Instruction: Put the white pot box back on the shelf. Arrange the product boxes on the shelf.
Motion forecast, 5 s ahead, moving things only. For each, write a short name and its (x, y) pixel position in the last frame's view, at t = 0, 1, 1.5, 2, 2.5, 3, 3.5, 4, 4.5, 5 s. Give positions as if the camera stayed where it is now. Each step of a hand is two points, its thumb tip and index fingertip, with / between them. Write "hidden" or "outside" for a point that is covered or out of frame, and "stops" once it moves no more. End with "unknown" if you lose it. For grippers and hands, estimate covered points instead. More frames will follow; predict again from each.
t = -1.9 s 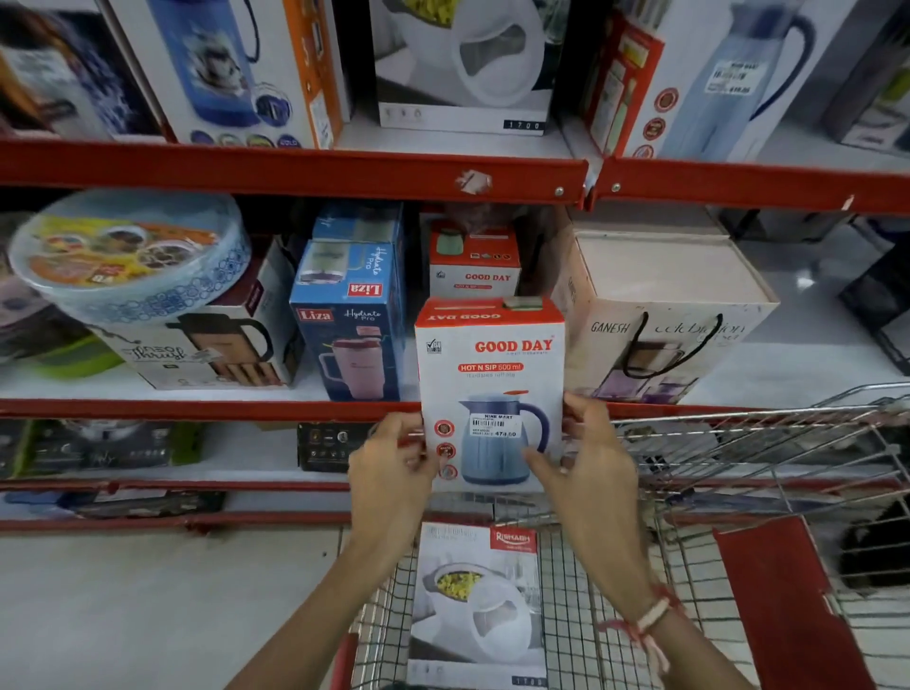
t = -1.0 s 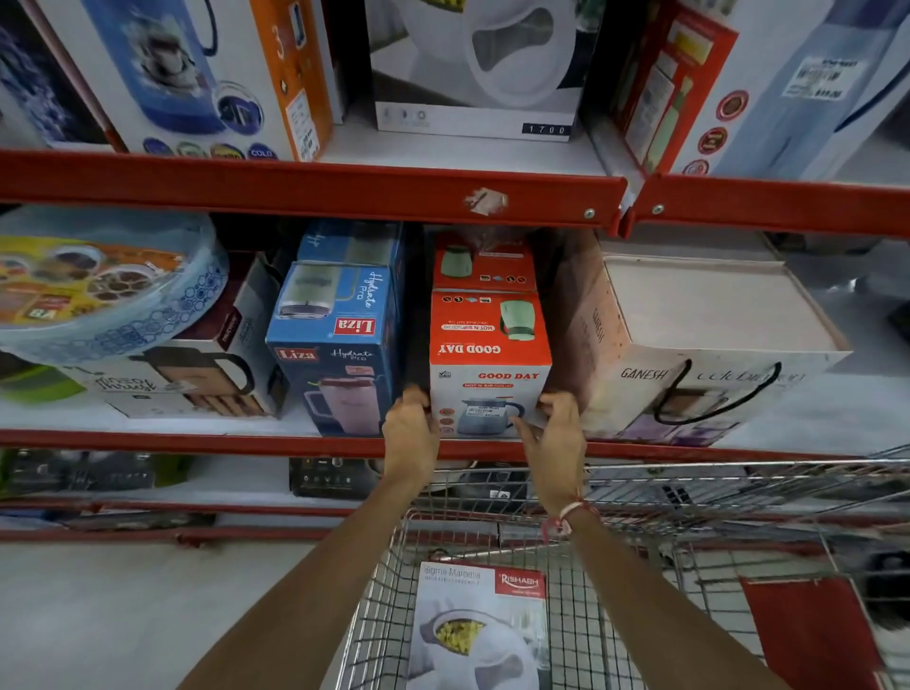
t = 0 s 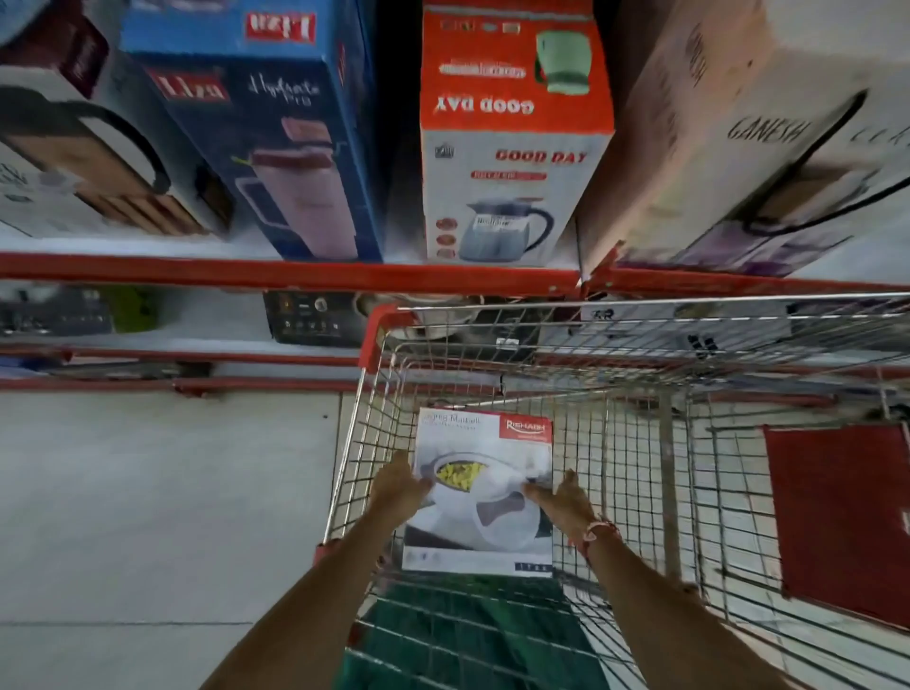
red and white Good Day box with blue kettle picture: (509, 154) (509, 154) (509, 154) (509, 154) (509, 154) (509, 154) (509, 154) (504, 142) (499, 149) (508, 86)
Rishabh box with white pot picture: (481, 491) (486, 416) hidden hidden hidden hidden hidden hidden hidden hidden
left hand: (438, 473)/(414, 460) (327, 478)/(321, 411) unknown
right hand: (517, 485)/(555, 477) (632, 510)/(629, 421) unknown

